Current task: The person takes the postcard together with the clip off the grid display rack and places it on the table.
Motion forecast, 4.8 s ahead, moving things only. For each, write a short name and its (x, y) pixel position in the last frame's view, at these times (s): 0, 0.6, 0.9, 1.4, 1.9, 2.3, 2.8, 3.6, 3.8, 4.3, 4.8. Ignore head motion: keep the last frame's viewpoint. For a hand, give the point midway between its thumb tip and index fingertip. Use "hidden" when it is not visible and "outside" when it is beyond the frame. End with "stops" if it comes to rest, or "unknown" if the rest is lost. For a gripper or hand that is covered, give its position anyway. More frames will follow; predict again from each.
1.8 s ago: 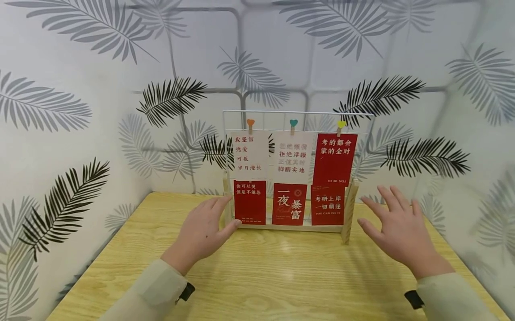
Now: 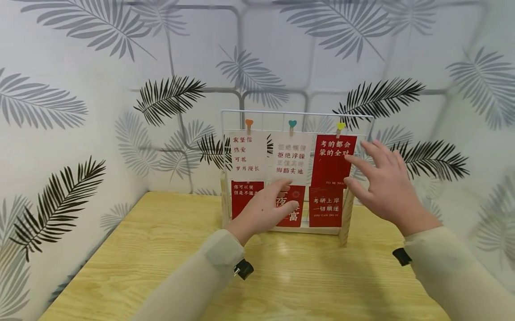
left hand: (294, 188) (309, 180) (310, 178) (313, 176) (314, 173) (314, 167) stops
right hand: (341, 167) (345, 141) (343, 132) (337, 128) (333, 127) (333, 128) (332, 129) (334, 129) (335, 129) stops

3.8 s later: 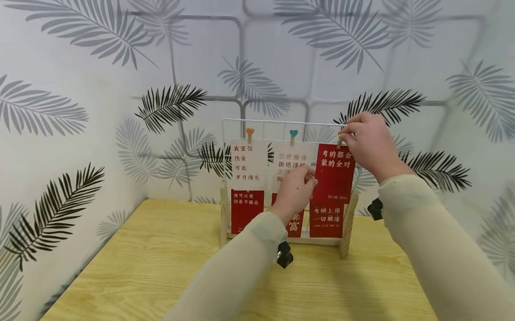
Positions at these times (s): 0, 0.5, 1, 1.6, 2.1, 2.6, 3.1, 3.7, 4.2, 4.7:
red postcard reading TO BE NO.1: (334, 173) (333, 173) (334, 173) (334, 182) (330, 189) (333, 197) (332, 215) (328, 233) (324, 243) (326, 253)
yellow heart clip: (340, 140) (340, 140) (339, 139) (343, 143) (351, 151) (359, 160) (369, 176) (372, 208) (368, 229) (366, 246)
left hand: (314, 176) (314, 176) (315, 176) (312, 183) (309, 189) (312, 198) (312, 213) (310, 228) (306, 237) (308, 246)
right hand: (336, 138) (337, 138) (337, 135) (341, 140) (348, 147) (356, 155) (366, 173) (370, 199) (364, 218) (362, 233)

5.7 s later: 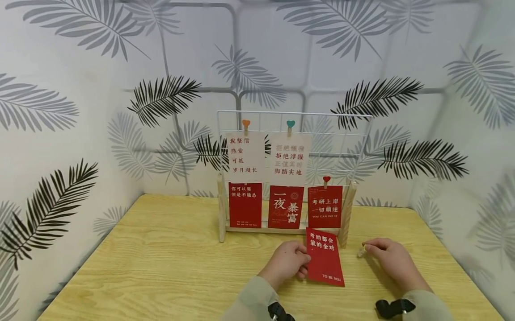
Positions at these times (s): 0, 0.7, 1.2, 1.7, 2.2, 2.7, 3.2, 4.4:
left hand: (308, 247) (309, 247) (310, 249) (308, 244) (306, 236) (303, 230) (300, 224) (289, 206)
right hand: (357, 238) (355, 241) (355, 242) (356, 232) (352, 227) (349, 220) (348, 215) (350, 209)

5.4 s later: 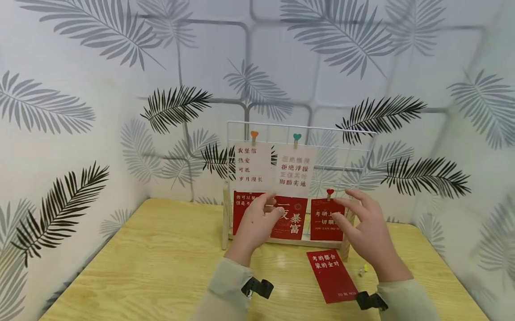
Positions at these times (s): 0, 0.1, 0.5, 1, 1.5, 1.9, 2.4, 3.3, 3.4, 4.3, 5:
left hand: (280, 196) (279, 193) (278, 184) (278, 177) (279, 176) (280, 174) (279, 172) (278, 170) (278, 170) (279, 173) (282, 178)
right hand: (329, 204) (327, 199) (319, 181) (314, 163) (302, 148) (300, 142) (296, 138) (295, 138) (295, 138) (295, 141) (299, 139)

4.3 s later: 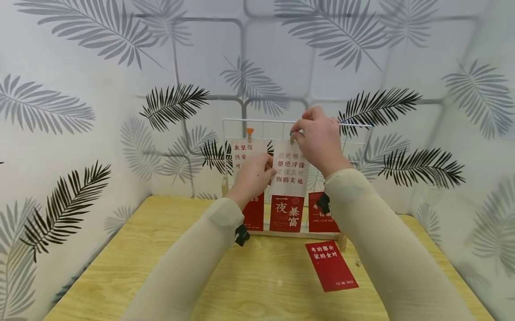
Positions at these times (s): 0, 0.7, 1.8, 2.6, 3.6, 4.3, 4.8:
white postcard with red and outlined text: (290, 169) (293, 173) (292, 203) (293, 240) (292, 258) (292, 264) (294, 263)
teal heart clip: (293, 138) (296, 136) (312, 169) (342, 214) (368, 254) (370, 260) (368, 262)
left hand: (276, 168) (279, 173) (278, 201) (279, 233) (277, 249) (277, 255) (278, 249)
right hand: (291, 136) (295, 134) (313, 165) (341, 206) (363, 241) (363, 247) (362, 250)

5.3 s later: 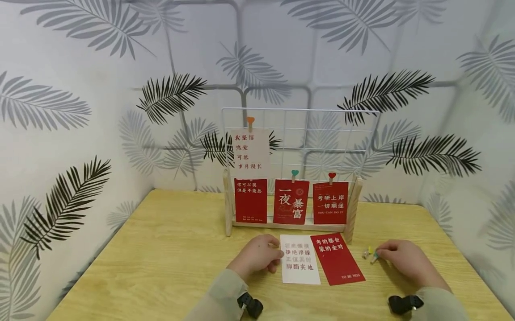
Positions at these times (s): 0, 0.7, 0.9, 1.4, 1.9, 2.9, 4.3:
left hand: (281, 243) (279, 233) (278, 231) (275, 225) (269, 215) (251, 195) (238, 158)
right hand: (367, 243) (364, 231) (362, 228) (355, 222) (352, 214) (314, 193) (267, 136)

